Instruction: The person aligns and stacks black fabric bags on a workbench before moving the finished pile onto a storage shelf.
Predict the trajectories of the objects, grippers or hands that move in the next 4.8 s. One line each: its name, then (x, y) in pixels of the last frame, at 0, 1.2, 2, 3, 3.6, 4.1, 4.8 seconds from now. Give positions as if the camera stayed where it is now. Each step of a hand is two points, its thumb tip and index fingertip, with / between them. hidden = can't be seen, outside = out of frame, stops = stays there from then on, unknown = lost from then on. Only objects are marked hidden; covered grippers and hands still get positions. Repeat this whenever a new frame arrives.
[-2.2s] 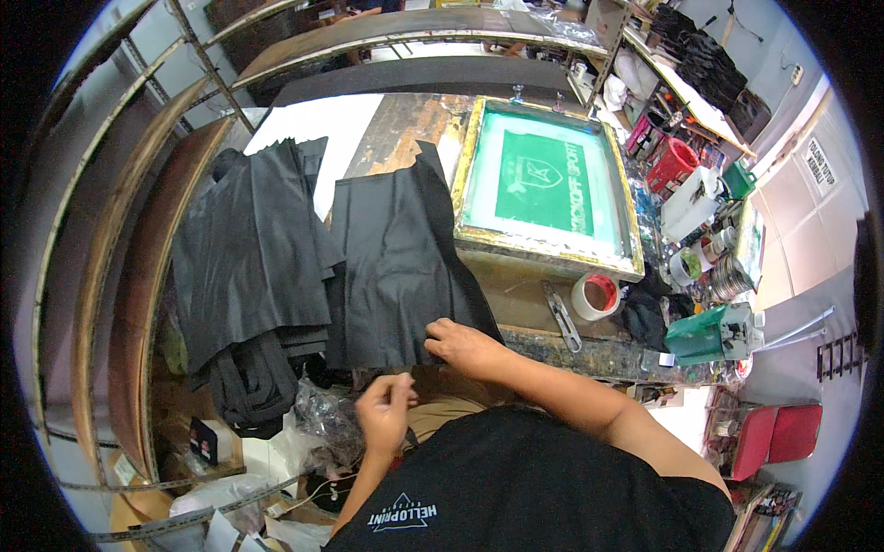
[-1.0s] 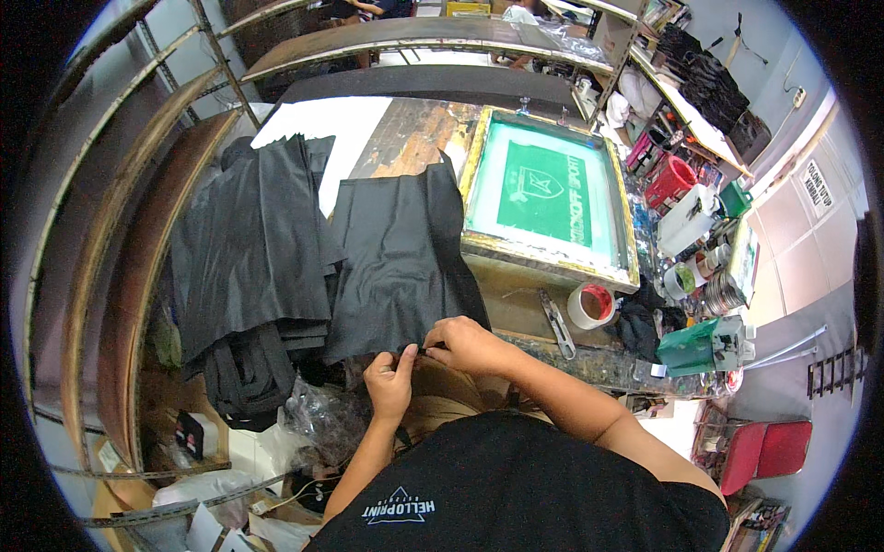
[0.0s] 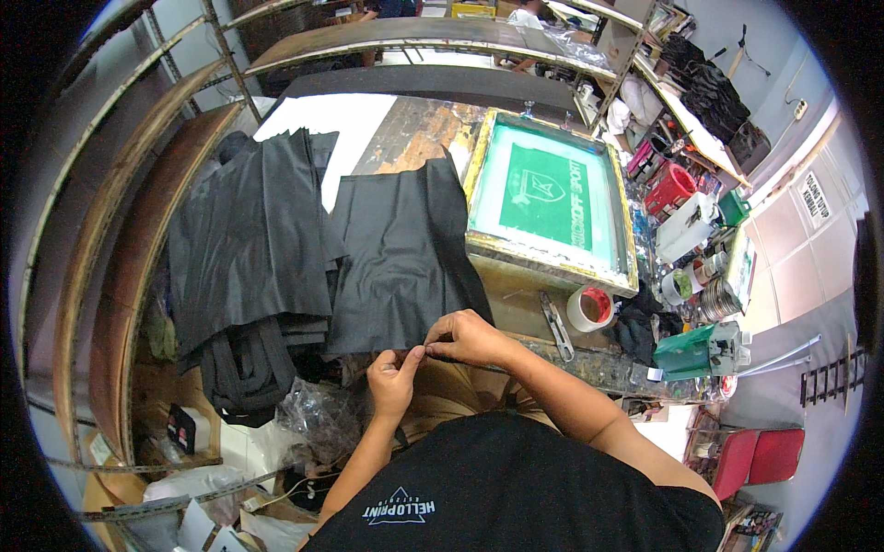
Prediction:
black fabric bag: (403, 262) (399, 249) (391, 278) (425, 277) (232, 219) (259, 240) (259, 240)
left hand: (419, 347)/(401, 373) (405, 304)/(396, 298) (421, 430)/(412, 415) (377, 319)/(351, 295) (132, 274)/(109, 269) (144, 306)/(144, 313) (186, 296)/(186, 300)
right hand: (431, 349)/(432, 342) (424, 312)/(428, 307) (413, 339)/(415, 315) (419, 344)/(435, 298) (432, 353)/(432, 303) (382, 271)/(395, 245) (304, 208)/(318, 189)

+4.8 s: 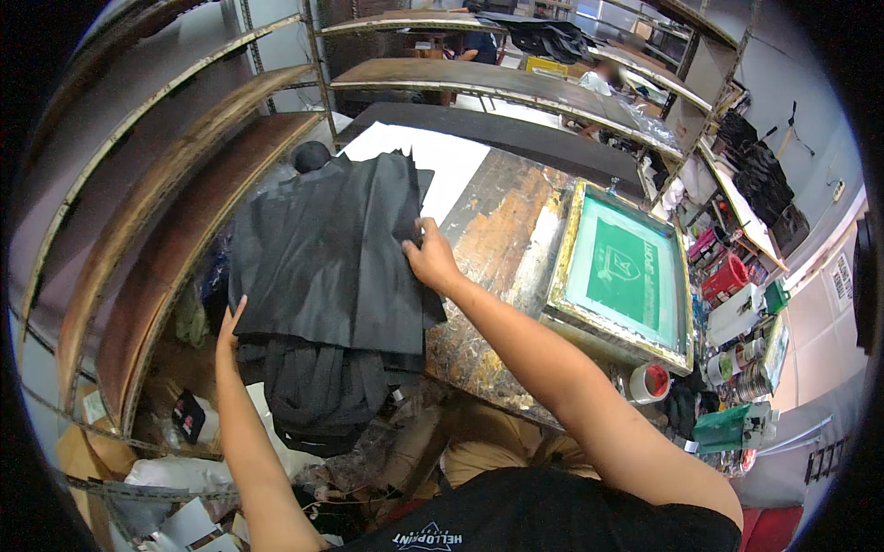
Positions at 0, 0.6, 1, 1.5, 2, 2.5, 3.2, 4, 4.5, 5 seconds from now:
large stack of black fabric bags: (329, 283) (327, 280) (335, 284) (367, 266) (359, 263) (354, 271) (376, 258) (369, 253) (372, 248) (380, 249)
left hand: (242, 295)/(237, 298) (235, 303)/(242, 299) (267, 301)/(256, 283) (294, 260)/(274, 227) (369, 353)/(321, 297) (469, 372)/(459, 349) (425, 309)/(452, 313) (393, 315)/(399, 334) (341, 310)/(284, 295) (341, 310)/(290, 278)
right hand: (402, 242)/(418, 226) (375, 242)/(424, 248) (384, 263)/(392, 279) (420, 273)/(432, 290) (413, 256)/(438, 268) (439, 254)/(439, 272) (430, 300)/(454, 302) (419, 154)/(447, 152) (401, 175)/(433, 176) (420, 182)/(444, 193)

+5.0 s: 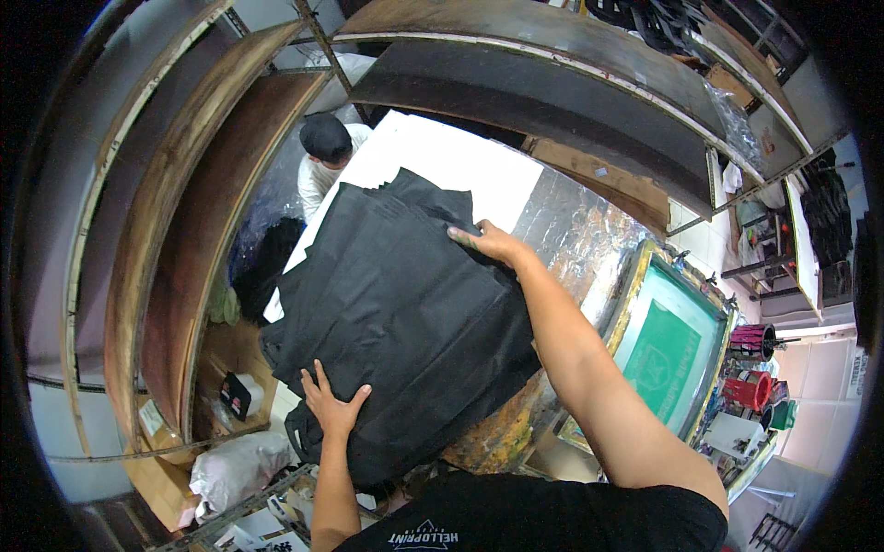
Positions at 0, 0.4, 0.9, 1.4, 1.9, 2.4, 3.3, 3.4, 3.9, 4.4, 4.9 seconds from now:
large stack of black fabric bags: (403, 320) (417, 327) (448, 331) (429, 331) (427, 293) (436, 240) (439, 248) (434, 249) (434, 259) (443, 265) (443, 265)
left hand: (368, 390)/(314, 361) (365, 363)/(326, 311) (406, 354)/(368, 303) (423, 416)/(458, 424) (421, 363)/(405, 377) (395, 277)/(362, 294) (419, 333)/(406, 335) (420, 341)/(408, 344) (382, 357)/(393, 361) (471, 335)/(469, 306) (436, 322)/(419, 294)
right hand: (448, 238)/(480, 228) (493, 284)/(502, 271) (548, 306)/(554, 294) (550, 300)/(556, 287) (552, 294)/(561, 285) (536, 294)/(552, 293) (525, 305)/(561, 292) (525, 306)/(560, 292) (553, 307)/(578, 298) (530, 434)/(537, 418) (509, 410)/(517, 380)

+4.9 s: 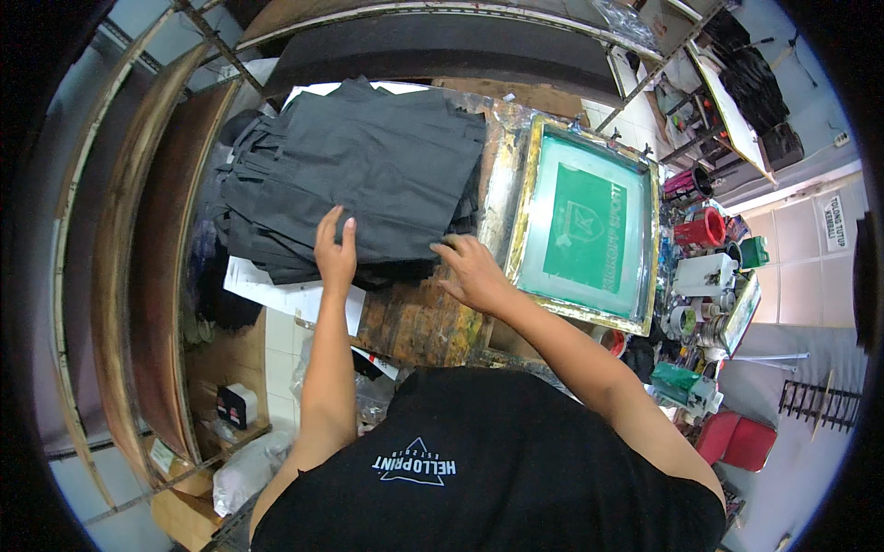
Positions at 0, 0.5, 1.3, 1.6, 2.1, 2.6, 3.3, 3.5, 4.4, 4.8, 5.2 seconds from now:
large stack of black fabric bags: (352, 182) (345, 195) (349, 188) (345, 189) (345, 188) (342, 188) (334, 231) (311, 178) (342, 193) (348, 184) (348, 184)
left hand: (355, 226)/(337, 209) (365, 278)/(361, 275) (364, 279)/(359, 271) (356, 274)/(344, 279) (362, 273)/(359, 271) (356, 271)/(355, 264) (317, 260)/(325, 248) (288, 265)/(302, 241) (314, 239)/(307, 236) (303, 243)/(278, 257) (428, 162)/(415, 129)
right hand: (442, 283)/(437, 249) (406, 173)/(403, 167) (436, 253)/(412, 229) (433, 246)/(415, 235) (395, 213)/(381, 202) (397, 273)/(371, 235) (271, 101)/(269, 87) (240, 3)/outside (440, 144)/(464, 129) (456, 186)/(474, 162) (495, 317)/(492, 297)

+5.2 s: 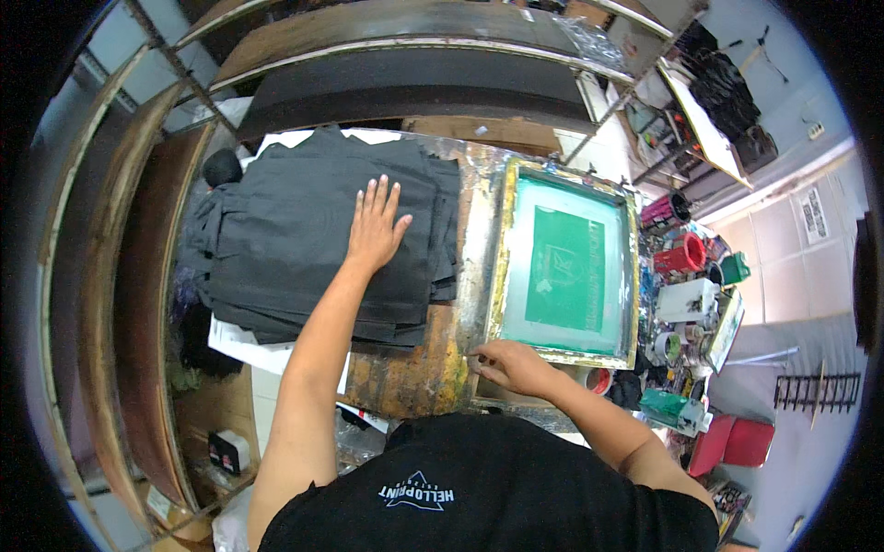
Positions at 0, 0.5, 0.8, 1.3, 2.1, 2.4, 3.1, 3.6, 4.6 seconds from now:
left hand: (408, 217)/(394, 184) (432, 226)/(411, 191) (435, 209)/(410, 180) (451, 389)/(448, 379) (432, 366)/(426, 362) (471, 359)/(468, 345) (481, 352)/(476, 341) (485, 366)/(476, 355) (486, 370)/(476, 359)
right hand: (481, 372)/(478, 352) (531, 425)/(535, 410) (523, 413)/(528, 400) (521, 418)/(530, 411) (469, 367)/(467, 352) (470, 154)/(478, 134) outside/(505, 7) outside outside

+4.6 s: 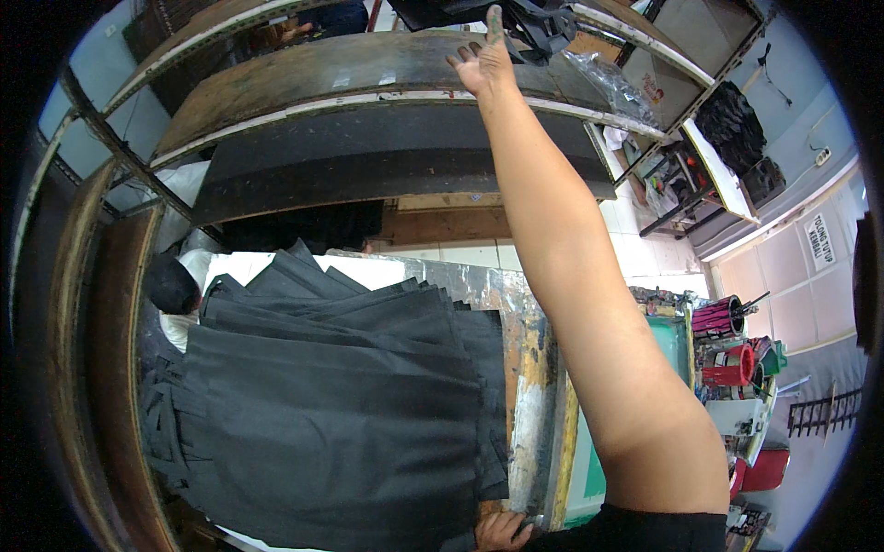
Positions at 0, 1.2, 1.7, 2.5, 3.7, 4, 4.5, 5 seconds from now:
small bundle of black fabric bags: (483, 17) outside hidden outside outside outside (288, 422) (290, 432)
left hand: (530, 526)/(518, 516) (533, 521)/(521, 504) (519, 538)/(515, 511) outside/(293, 527) outside outside/(274, 530) (291, 486)/(298, 480) (272, 482)/(280, 478)
right hand: (489, 14)/(481, 26) outside unknown

